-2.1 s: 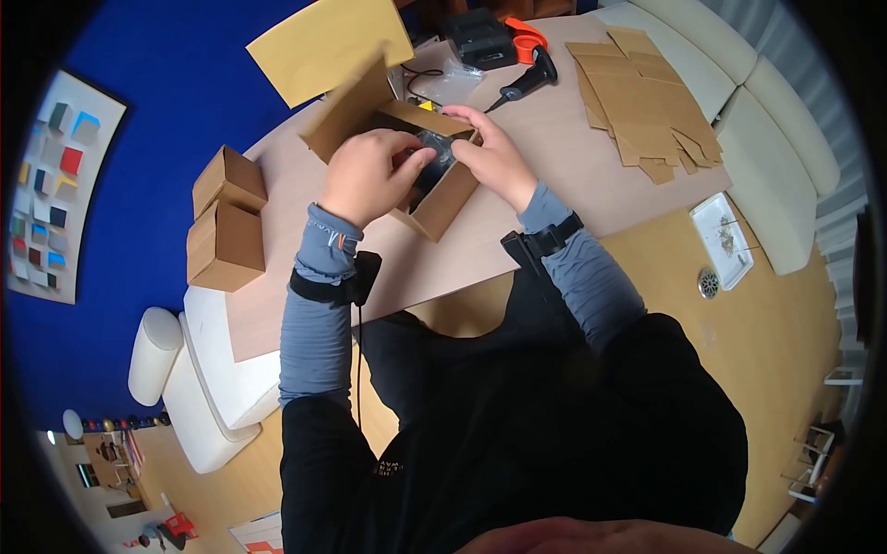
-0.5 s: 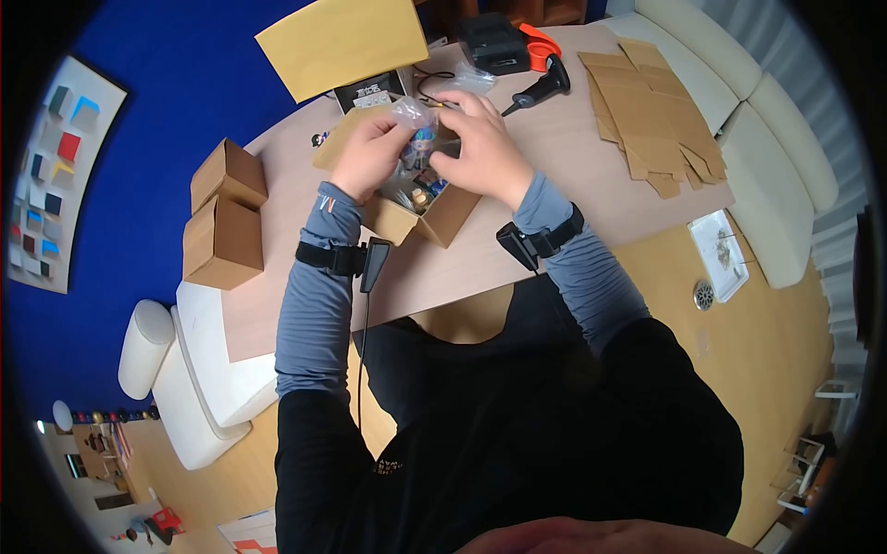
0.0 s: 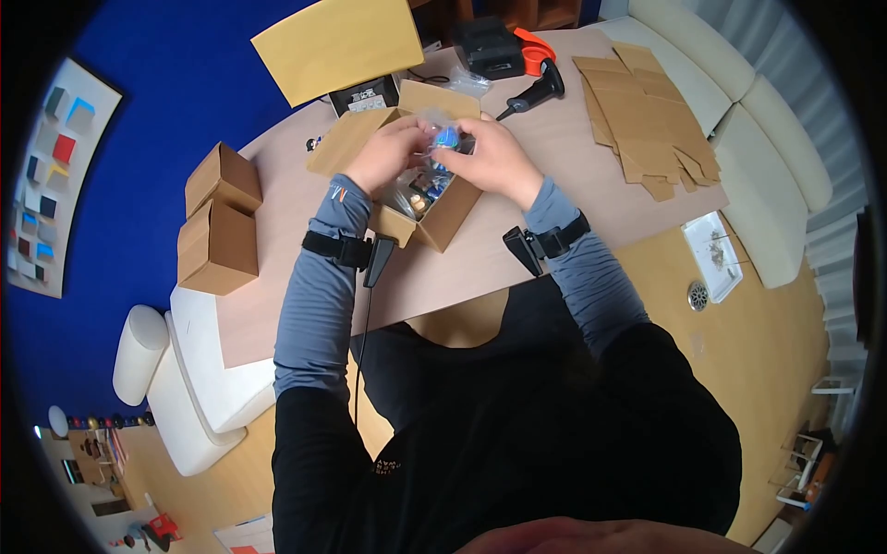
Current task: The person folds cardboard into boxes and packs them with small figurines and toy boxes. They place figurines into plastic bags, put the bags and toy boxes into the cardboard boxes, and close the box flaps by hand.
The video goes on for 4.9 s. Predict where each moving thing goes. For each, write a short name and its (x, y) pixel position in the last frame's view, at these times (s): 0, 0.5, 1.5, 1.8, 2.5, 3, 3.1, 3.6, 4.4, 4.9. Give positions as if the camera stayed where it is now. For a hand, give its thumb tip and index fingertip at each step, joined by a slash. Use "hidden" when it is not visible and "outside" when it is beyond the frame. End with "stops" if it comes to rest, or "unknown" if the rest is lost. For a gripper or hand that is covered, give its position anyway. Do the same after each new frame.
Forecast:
brown cardboard box: (423, 187) (423, 187) (423, 187) (423, 187) (436, 170) (446, 141) (446, 133) (433, 156) (438, 150) (430, 175)
clear bag of blue figurines: (442, 141) (456, 130) (526, 144) (522, 146) hidden hidden hidden hidden hidden hidden
clear bag with yellow figurine: hidden hidden hidden hidden hidden (477, 136) (484, 132) (472, 159) (458, 162) (465, 170)
clear bag with green figurine: hidden hidden hidden hidden (416, 168) (313, 175) (323, 190) (368, 215) hidden hidden
left hand: (430, 130)/(437, 129) (423, 128)/(428, 128) (415, 214)/(429, 161) (432, 209)/(446, 171) (413, 149)/(410, 111) (302, 157)/(285, 128) (313, 174)/(300, 146) (353, 185)/(345, 162) (419, 152)/(409, 129) (441, 171)/(443, 165)
right hand: (438, 160)/(450, 138) (455, 136)/(453, 121) (521, 122)/(522, 131) (510, 131)/(514, 136) (454, 120)/(464, 114) (487, 90)/(496, 95) (499, 85)/(502, 86) (505, 96)/(508, 93) (487, 96)/(496, 104) (476, 118)/(485, 120)

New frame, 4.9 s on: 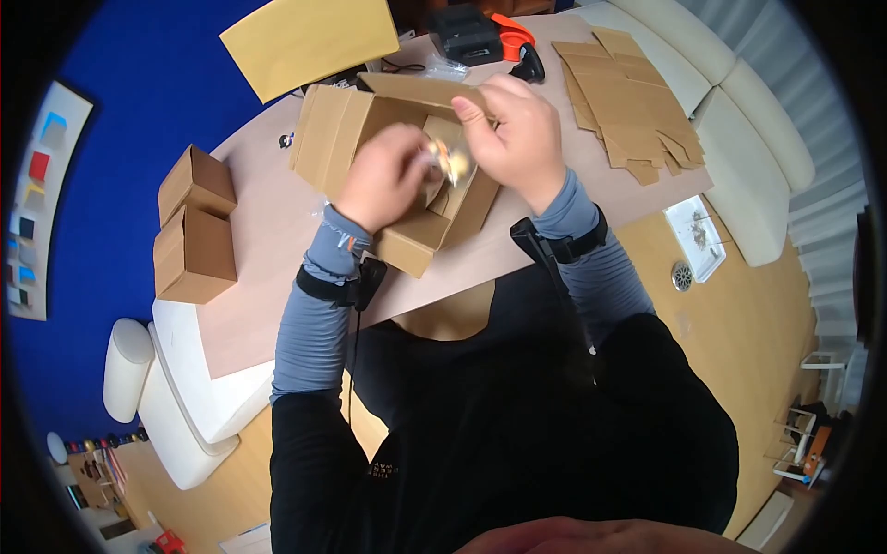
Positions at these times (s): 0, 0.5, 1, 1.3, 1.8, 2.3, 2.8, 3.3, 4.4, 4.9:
brown cardboard box: (416, 166) (507, 99) (485, 122) (464, 122) (418, 121) (408, 111) (419, 123) (424, 143) (397, 118) (470, 110)
clear bag with yellow figurine: (446, 159) (394, 131) hidden hidden hidden hidden hidden hidden hidden hidden
left hand: (422, 161)/(424, 155) (371, 140)/(365, 143) (425, 189)/(408, 162) (412, 198)/(409, 175) (437, 180)/(443, 174) (454, 177)/(439, 157) (315, 145)/(340, 116) (303, 144)/(327, 125) (314, 160)/(321, 135) (396, 159)/(399, 130)
right hand: (459, 104)/(469, 105) (597, 58)/(606, 84) (562, 81)/(566, 100) (533, 74)/(539, 81) (449, 97)/(453, 94) (453, 117)/(443, 117) (491, 131)/(514, 64) (520, 141)/(513, 115) (484, 230)/(451, 214) (529, 159)/(511, 141)

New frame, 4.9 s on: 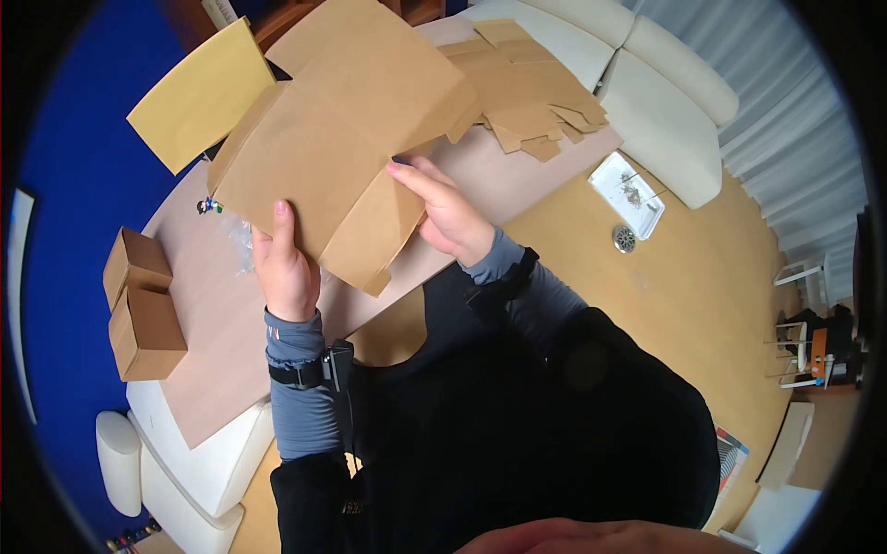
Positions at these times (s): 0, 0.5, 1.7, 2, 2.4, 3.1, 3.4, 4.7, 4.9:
brown cardboard box: (346, 138) (497, 65) (499, 78) stops
blue-suited figurine with green base: hidden hidden (252, 187) (222, 192) (220, 188) (222, 199) stops
clear plastic bag: hidden hidden (275, 181) (251, 182) (250, 184) (251, 153) (285, 167) hidden hidden
light blue hooded figurine: hidden hidden hidden hidden hidden (272, 204) (272, 204) (266, 151) (262, 151)
clear plastic bag: hidden hidden hidden hidden hidden (269, 198) (269, 201) (235, 158) (231, 157)
dark-haired black and white figurine: hidden hidden (291, 222) (291, 222) (291, 222) (291, 222) (291, 222) (280, 230) (271, 229)
clear plastic bag: hidden hidden (273, 221) (273, 221) (273, 221) (273, 221) (273, 221) (260, 231) (255, 227)
left hand: (275, 204)/(277, 176) (294, 227)/(284, 205) (260, 195)/(261, 193) (247, 198)/(247, 195) (257, 202)/(237, 200) (266, 213)/(254, 208) (261, 214)/(258, 215) (239, 231)/(236, 222) (240, 220)/(234, 205)
right hand: (395, 170)/(384, 157) (522, 76)/(519, 65) (294, 187)/(309, 174) (257, 171)/(265, 162) (246, 158)/(249, 151) (243, 108)/(243, 110) (251, 144)/(260, 141) (249, 140)/(255, 132) (245, 138)/(251, 131)

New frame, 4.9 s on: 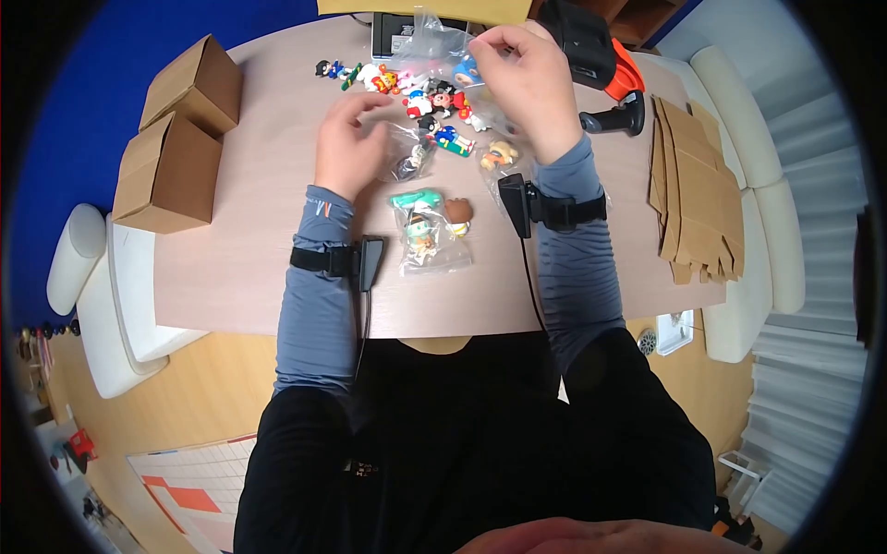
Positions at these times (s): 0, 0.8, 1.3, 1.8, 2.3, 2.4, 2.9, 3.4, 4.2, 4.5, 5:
light blue hooded figurine: (467, 71) (459, 85) (461, 88) (464, 91) (462, 102) (456, 100) (454, 108) (407, 94) (464, 123) (462, 137) (462, 137)
clear plastic bag: (437, 53) (434, 61) (472, 93) (453, 63) (449, 83) (441, 78) (441, 93) (402, 87) (473, 113) (556, 56) (557, 70)
dark-haired black and white figurine: (410, 162) (400, 164) (403, 148) (406, 131) (420, 133) (405, 137) (371, 161) (382, 170) (382, 156) stops
clear plastic bag: (398, 151) (400, 153) (398, 154) (401, 126) (416, 130) (404, 131) (381, 140) (389, 155) (386, 142) stops
left hand: (381, 126)/(383, 102) (412, 124)/(414, 127) (410, 160)/(396, 155) (391, 115)/(390, 112) (405, 116)/(408, 114) (399, 112)/(402, 112) (356, 90)/(381, 84) (378, 99)/(384, 99) (376, 116)/(379, 102) (382, 117)/(386, 107) (383, 109)/(386, 105)
right hand: (477, 48)/(484, 44) (472, 59)/(476, 60) (472, 60)/(478, 62) (475, 68)/(481, 71) (472, 71)/(477, 73) (471, 67)/(475, 71) (464, 64)/(466, 75) (432, 74)/(433, 92) (468, 63)/(478, 75) (604, 30)/(596, 41) (594, 70)/(621, 64)

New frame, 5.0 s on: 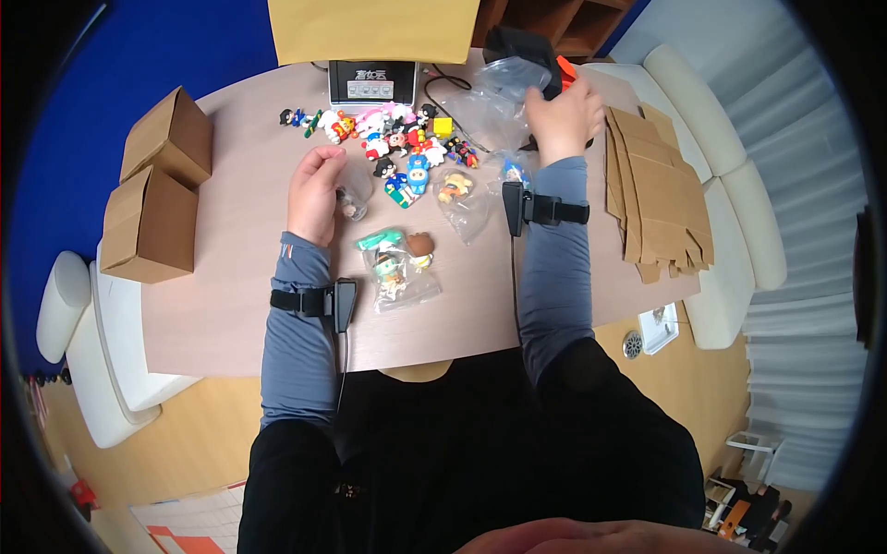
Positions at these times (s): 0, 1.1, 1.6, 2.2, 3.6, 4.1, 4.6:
dark-haired black and white figurine: (346, 205) (392, 142) (361, 136) (365, 153) (379, 144) (370, 151) (373, 165)
clear plastic bag: (352, 190) (401, 115) (376, 126) (374, 145) (383, 123) (369, 129) (373, 144)
left hand: (341, 156)/(344, 152) (359, 155)/(374, 146) (344, 152)/(350, 143) (340, 152)/(342, 149) (370, 165)/(373, 153) (348, 153)/(356, 151) (359, 158)/(359, 150)
right hand: (536, 92)/(562, 82) (409, 84)/(411, 91) (408, 101)/(409, 102) (377, 172)/(370, 119) (397, 97)/(396, 92) (395, 112)/(387, 108) (371, 135)/(367, 135)

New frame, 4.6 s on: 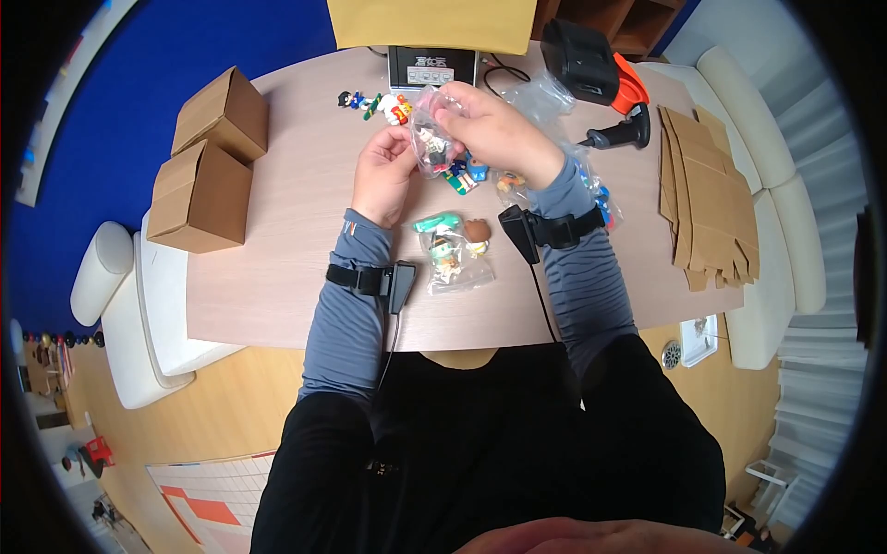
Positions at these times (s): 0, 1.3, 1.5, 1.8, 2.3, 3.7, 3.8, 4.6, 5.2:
clear bag with green figurine: (448, 252) (448, 252) (448, 252) (448, 252) (448, 254) (455, 177) (458, 182) (466, 160) (468, 158)
clear plastic bag: (435, 129) (539, 110) (529, 110) (528, 107) (545, 109) stops
left hand: (421, 141)/(421, 133) (419, 148)/(417, 151) (418, 154)/(410, 150) (429, 159)/(416, 166) (459, 221)/(447, 219) (435, 143)/(435, 144) (444, 150)/(445, 145) (433, 144)/(452, 150) (435, 145)/(447, 144)
right hand: (435, 118)/(431, 119) (595, 90)/(632, 78) (540, 108)/(549, 94) (530, 107)/(551, 78) (522, 192)/(540, 174) (482, 161)/(480, 144) (472, 172)/(471, 157) (488, 152)/(481, 145) (488, 147)/(481, 140)

